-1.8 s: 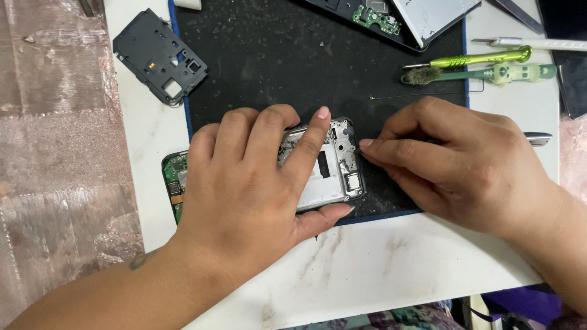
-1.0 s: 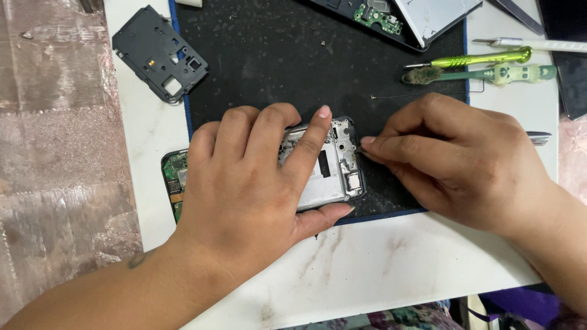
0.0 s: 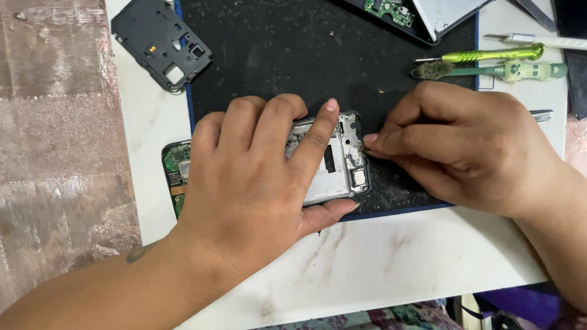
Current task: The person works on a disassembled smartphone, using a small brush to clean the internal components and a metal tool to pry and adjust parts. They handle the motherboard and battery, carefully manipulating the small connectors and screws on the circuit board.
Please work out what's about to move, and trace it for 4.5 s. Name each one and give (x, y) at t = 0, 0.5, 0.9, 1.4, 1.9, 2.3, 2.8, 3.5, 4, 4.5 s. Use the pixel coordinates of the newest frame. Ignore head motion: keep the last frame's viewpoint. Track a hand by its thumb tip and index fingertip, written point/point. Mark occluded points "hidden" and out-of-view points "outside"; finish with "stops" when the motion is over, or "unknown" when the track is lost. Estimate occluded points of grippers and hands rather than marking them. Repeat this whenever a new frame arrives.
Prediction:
metal utility knife: (539, 116) (533, 119) (533, 113) (528, 108) hidden hidden hidden hidden hidden hidden
left hand: (350, 216)/(333, 113) (349, 216)/(328, 114) (343, 214)/(329, 114) (343, 214)/(330, 113) (346, 217)/(329, 114) (343, 215)/(329, 115) (342, 218)/(332, 121) (344, 220)/(345, 124) (345, 226)/(341, 129) (346, 225)/(331, 131)
right hand: (390, 159)/(382, 145) (386, 158)/(378, 147) (383, 157)/(382, 148) (381, 161)/(385, 145) (385, 159)/(382, 144) (388, 154)/(391, 135) (450, 87)/(462, 76) (460, 83)/(469, 68) (461, 76)/(452, 17) (422, 139)/(400, 119)

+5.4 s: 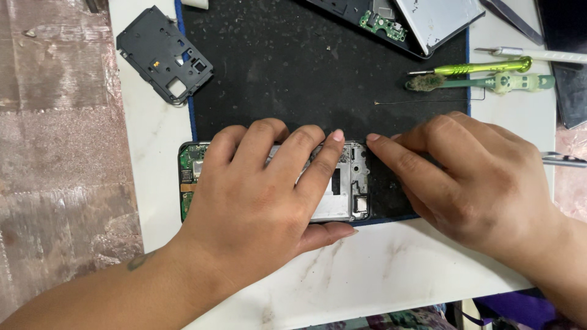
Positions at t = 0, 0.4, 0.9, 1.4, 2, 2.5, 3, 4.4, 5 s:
opened smartphone chassis: (274, 182) (273, 181) (274, 181) (280, 182) (279, 184) (287, 186) (285, 186) (284, 190) (275, 186)
metal utility knife: (554, 159) (554, 160) hidden hidden hidden hidden hidden (410, 126) (410, 126)
left hand: (346, 234)/(332, 140) (343, 232)/(333, 139) (343, 232)/(332, 139) (327, 238)/(324, 134) (323, 241)/(313, 138) (327, 242)/(314, 141) (328, 243)/(312, 142) (321, 240)/(316, 142) (320, 236)/(330, 167)
right hand: (407, 160)/(374, 139) (405, 165)/(375, 142) (410, 126)/(405, 111) (407, 135)/(435, 125) (406, 155)/(439, 136) (434, 104)/(418, 78) (409, 114)/(401, 98) (464, 99)/(468, 86) (478, 85)/(480, 70)

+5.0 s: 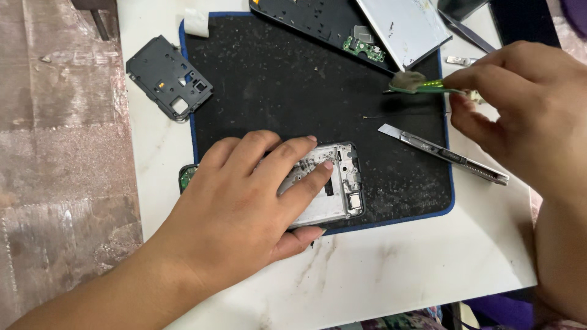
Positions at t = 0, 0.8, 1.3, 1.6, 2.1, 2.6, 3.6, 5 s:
green toothbrush: (459, 89) (415, 134) (419, 154) (421, 157) (422, 145) (418, 134) (408, 163) (423, 110)
right hand: (457, 95)/(456, 81) (410, 132)/(412, 120) (412, 156)/(414, 148) (416, 167)/(419, 155) (420, 143)/(419, 140) (410, 147)/(413, 136) (410, 179)/(402, 164) (425, 121)/(423, 110)

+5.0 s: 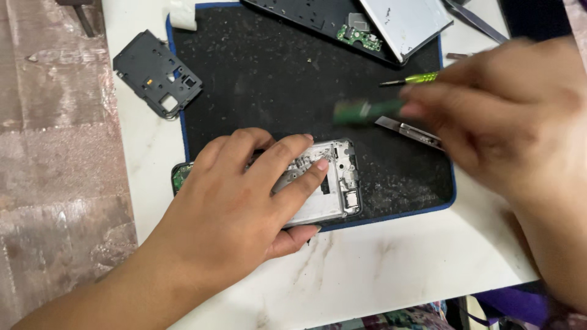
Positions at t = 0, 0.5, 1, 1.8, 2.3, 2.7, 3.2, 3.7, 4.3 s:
opened smartphone chassis: (269, 189) (270, 192) (267, 198) (269, 198) (269, 198) (270, 198) (267, 201) (268, 205) (267, 211)
green toothbrush: (413, 105) (419, 116) (391, 161) (501, 63) (436, 139) (422, 156) (479, 84) hidden hidden
left hand: (309, 236)/(318, 170) (313, 238)/(316, 150) (311, 245)/(318, 143) (311, 242)/(319, 144) (311, 244)/(319, 146) (310, 240)/(319, 148) (309, 242)/(314, 150) (307, 245)/(317, 155) (305, 251)/(316, 172)
right hand: (416, 115)/(413, 104) (423, 122)/(419, 112) (394, 173)/(387, 161) (492, 62)/(506, 53) (408, 170)/(420, 134) (392, 177)/(416, 148) (456, 92)/(477, 75) (398, 92)/(429, 23) (401, 55)/outside

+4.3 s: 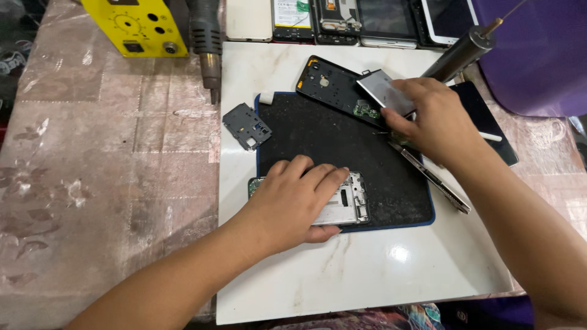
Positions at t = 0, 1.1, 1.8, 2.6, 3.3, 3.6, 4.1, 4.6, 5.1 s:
silver phone battery: (387, 94) (383, 69) (268, 146) (264, 149) stops
small green circuit board: (367, 111) (367, 111) (367, 111) (367, 111) (362, 117) (374, 121) (370, 151) (367, 182) (364, 185)
left hand: (333, 235)/(342, 171) (331, 231)/(339, 174) (330, 231)/(332, 180) (332, 233)/(333, 182) (334, 235)/(334, 185) (334, 236)/(335, 186) (336, 231)/(335, 183) (333, 236)/(337, 186) (333, 232)/(340, 180)
right hand: (388, 114)/(397, 86) (427, 61)/(389, 61) (284, 137)/(277, 123) (428, 92)/(431, 88) (378, 123)/(371, 110) (373, 122)/(375, 114) (377, 172)/(372, 168) (379, 166)/(376, 162) (383, 190)/(361, 170)

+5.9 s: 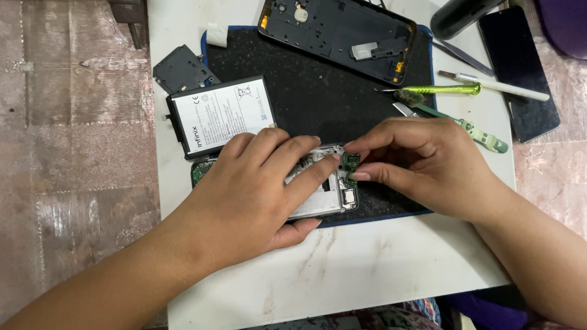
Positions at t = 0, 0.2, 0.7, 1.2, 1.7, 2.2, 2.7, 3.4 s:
small green circuit board: (350, 169) (347, 166) (343, 166) (342, 167) (342, 163) (343, 161) (340, 158) (341, 166)
left hand: (312, 230)/(330, 162) (313, 229)/(331, 161) (311, 228)/(336, 177) (311, 227)/(333, 174) (310, 227)/(331, 169) (313, 223)/(339, 178) (312, 215)/(335, 168) (311, 224)/(334, 176)
right hand: (361, 175)/(353, 152) (356, 173)/(350, 147) (353, 174)/(343, 145) (355, 174)/(348, 156) (357, 179)/(348, 158) (362, 165)/(354, 153) (375, 175)/(350, 153) (367, 176)/(345, 155)

